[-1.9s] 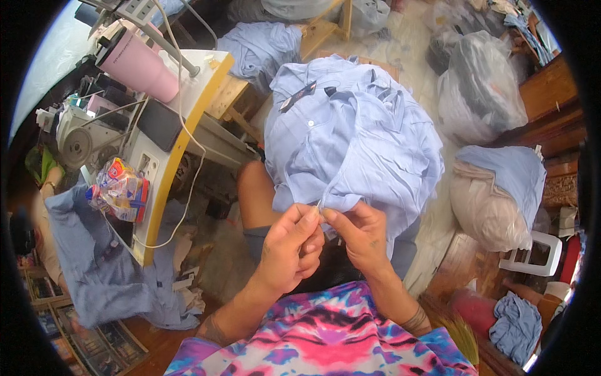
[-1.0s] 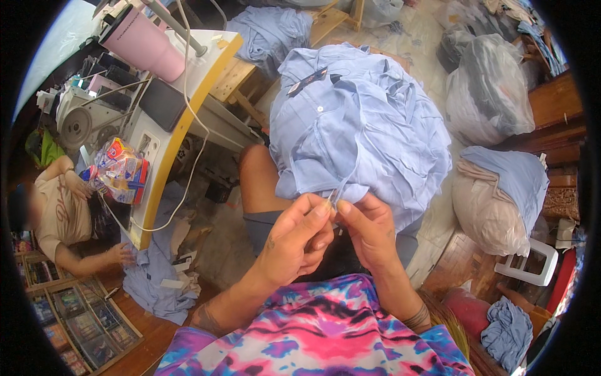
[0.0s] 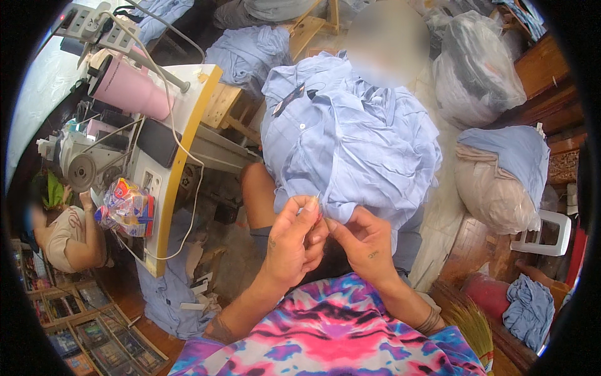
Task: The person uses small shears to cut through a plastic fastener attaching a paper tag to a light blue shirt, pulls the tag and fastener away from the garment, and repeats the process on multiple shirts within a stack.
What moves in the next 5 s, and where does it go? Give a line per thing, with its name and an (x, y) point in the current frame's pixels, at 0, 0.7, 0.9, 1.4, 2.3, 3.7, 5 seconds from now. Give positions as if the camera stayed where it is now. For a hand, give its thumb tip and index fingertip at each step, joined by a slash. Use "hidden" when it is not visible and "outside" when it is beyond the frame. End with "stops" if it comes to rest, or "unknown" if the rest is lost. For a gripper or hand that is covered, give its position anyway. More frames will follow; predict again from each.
small metal thread shears: (316, 209) (314, 209) (312, 209) (314, 206) (314, 199) (327, 189) (317, 191)
light blue shirt with tag: (347, 158) (347, 146) (348, 146) (348, 144) stops
left hand: (306, 201)/(316, 211) (303, 183)/(319, 198) (300, 181)/(313, 193) (304, 182)/(318, 192) (304, 180)/(316, 192) (313, 190)/(333, 201) (305, 174)/(319, 182)
right hand: (331, 224)/(331, 222) (338, 223)/(331, 214) (335, 227)/(331, 212) (347, 214)/(326, 215) (330, 187)/(322, 195) (347, 174)/(335, 186) (330, 191)/(328, 193)

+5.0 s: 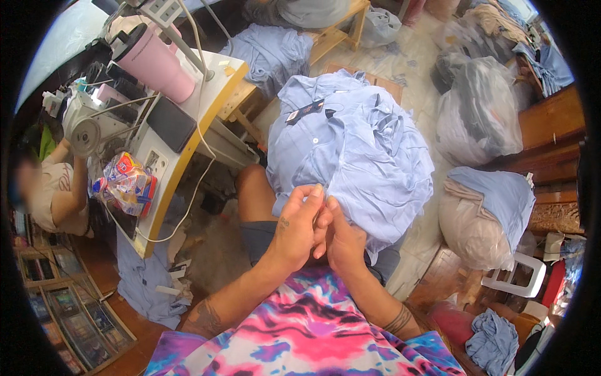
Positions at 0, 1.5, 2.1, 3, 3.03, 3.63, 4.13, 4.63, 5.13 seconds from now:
small metal thread shears: (321, 205) (343, 175) (381, 174) (331, 230) (329, 235) (358, 221) (394, 176) (332, 208) (325, 216)
light blue shirt with tag: (351, 164) (368, 173) (400, 156) (368, 178) (366, 177) (365, 169) (386, 146) (356, 162) (344, 165)
left hand: (315, 188)/(324, 196) (347, 141)/(370, 138) (400, 145)/(415, 149) (332, 210)/(349, 204) (333, 213)/(349, 208) (353, 221)/(366, 214) (379, 173)/(406, 162) (324, 190)/(346, 180) (314, 196)/(334, 200)
right hand: (330, 205)/(327, 207) (436, 153)/(420, 150) (431, 83)/(403, 93) (402, 174)/(413, 154) (402, 173)/(414, 153) (369, 143)/(369, 134) (489, 77)/(481, 78) (359, 202)/(365, 178) (348, 208)/(350, 194)

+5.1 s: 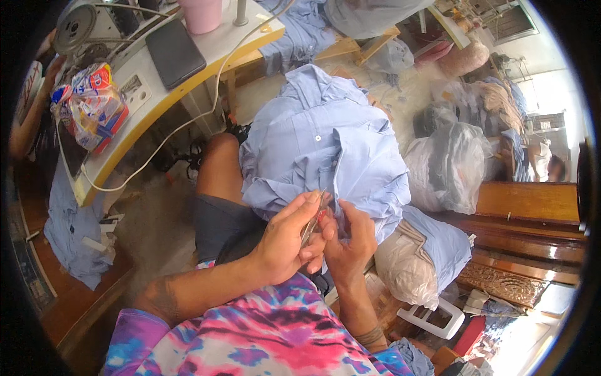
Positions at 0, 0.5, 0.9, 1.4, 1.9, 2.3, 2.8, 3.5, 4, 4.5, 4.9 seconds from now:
small metal thread shears: (315, 220) (314, 224) (312, 224) (309, 219) (304, 206) (304, 193) (294, 174) (368, 230) (425, 196) (333, 253) (330, 245)
light blue shirt with tag: (343, 174) (341, 175) (341, 176) (341, 176) (339, 176) (338, 172) (342, 176) (377, 180) (417, 191) (353, 201) (355, 201)
left hand: (309, 195)/(329, 207) (310, 197)/(326, 216) (308, 199)/(323, 215) (304, 193)/(322, 212) (296, 181)/(312, 203) (295, 167)/(310, 188) (284, 152)/(299, 170) (378, 241)/(377, 227) (434, 216)/(418, 212) (341, 261)/(338, 249) (335, 255)/(333, 236)
right hand: (331, 217)/(341, 204) (326, 218)/(335, 206) (326, 218)/(334, 206) (325, 219)/(330, 210) (319, 221)/(324, 211) (319, 224)/(323, 217) (325, 244)/(327, 246) (368, 165)/(356, 188) (482, 183)/(481, 179) (361, 251)/(325, 253) (347, 237)/(328, 233)

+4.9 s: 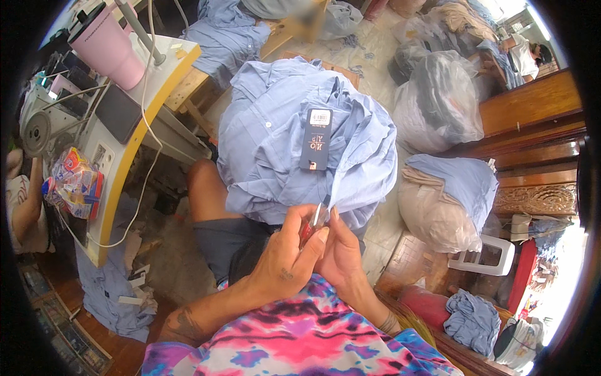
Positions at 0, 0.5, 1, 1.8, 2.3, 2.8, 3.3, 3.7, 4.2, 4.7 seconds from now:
small metal thread shears: (312, 224) (301, 215) (298, 206) (291, 162) (306, 156) (311, 188) (308, 183) (300, 176) (300, 173) (292, 175)
light blue shirt with tag: (329, 169) (327, 167) (324, 156) (328, 155) (333, 160) (322, 146) (316, 139) (311, 141) (319, 141) (362, 157)
left hand: (320, 232)/(315, 213) (310, 220)/(308, 217) (306, 213)/(302, 210) (299, 165)/(296, 166) (314, 164)/(317, 162) (315, 197)/(316, 181) (311, 194)/(311, 177) (303, 188)/(299, 170) (307, 184)/(306, 171) (308, 197)/(300, 180)
right hand: (335, 209)/(314, 213) (325, 214)/(312, 207) (317, 200)/(307, 200) (307, 205)/(307, 196) (325, 207)/(305, 196) (341, 175)/(320, 172) (335, 171)/(314, 171) (329, 169)/(314, 168) (329, 166)/(309, 167) (316, 164)/(289, 176)

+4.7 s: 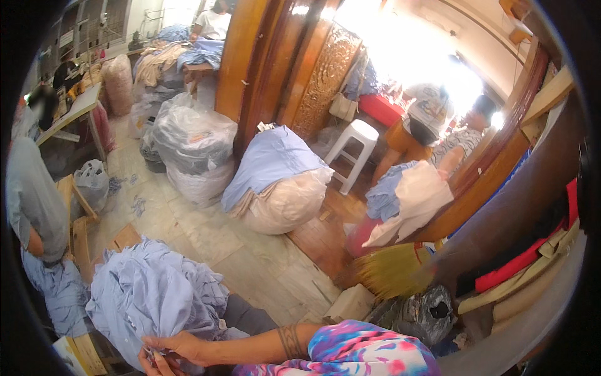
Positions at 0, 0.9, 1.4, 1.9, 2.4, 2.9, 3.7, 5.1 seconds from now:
small metal thread shears: (152, 356) (146, 350) (139, 338) (133, 344) (127, 349) (143, 359) (154, 338) (152, 350)
light blue shirt with tag: (158, 303) (165, 305) (172, 301) (165, 300) (163, 302) (148, 308) (136, 325) (138, 324)
cream garment: (416, 197) (416, 197) (406, 199) (375, 211) (327, 209) (231, 189) hidden hidden
left hand: (167, 357)/(160, 350) (152, 350)/(141, 341) (146, 341)/(137, 332) (136, 346)/(129, 334) (135, 352)/(118, 340) (138, 353)/(135, 346) (154, 335)/(154, 327) (159, 352)/(154, 343)
right hand: (148, 341)/(155, 355) (412, 205)/(427, 219) (413, 193)/(414, 192) (382, 207)/(386, 201) (330, 221)/(337, 204) (258, 183)/(248, 178) (31, 263)/(29, 263) (187, 339)/(180, 364)

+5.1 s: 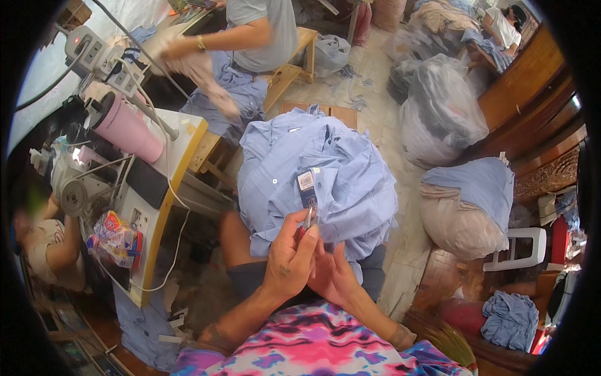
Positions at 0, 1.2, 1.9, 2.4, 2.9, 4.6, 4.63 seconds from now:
small metal thread shears: (307, 221) (300, 242) (299, 242) (304, 240) (299, 235) (303, 228) (303, 229)
light blue shirt with tag: (327, 193) (311, 198) (307, 199) (315, 199) (315, 200) (314, 194) (314, 194)
left hand: (314, 230)/(315, 217) (303, 247)/(301, 232) (303, 243)/(303, 229) (305, 248)/(303, 236) (303, 237)/(309, 228) (305, 236)/(314, 226) (305, 236)/(314, 226)
right hand: (338, 242)/(300, 248) (323, 230)/(318, 231) (323, 222)/(309, 233) (329, 214)/(315, 215) (320, 218)/(316, 215) (330, 197)/(313, 197) (330, 198)/(312, 197)

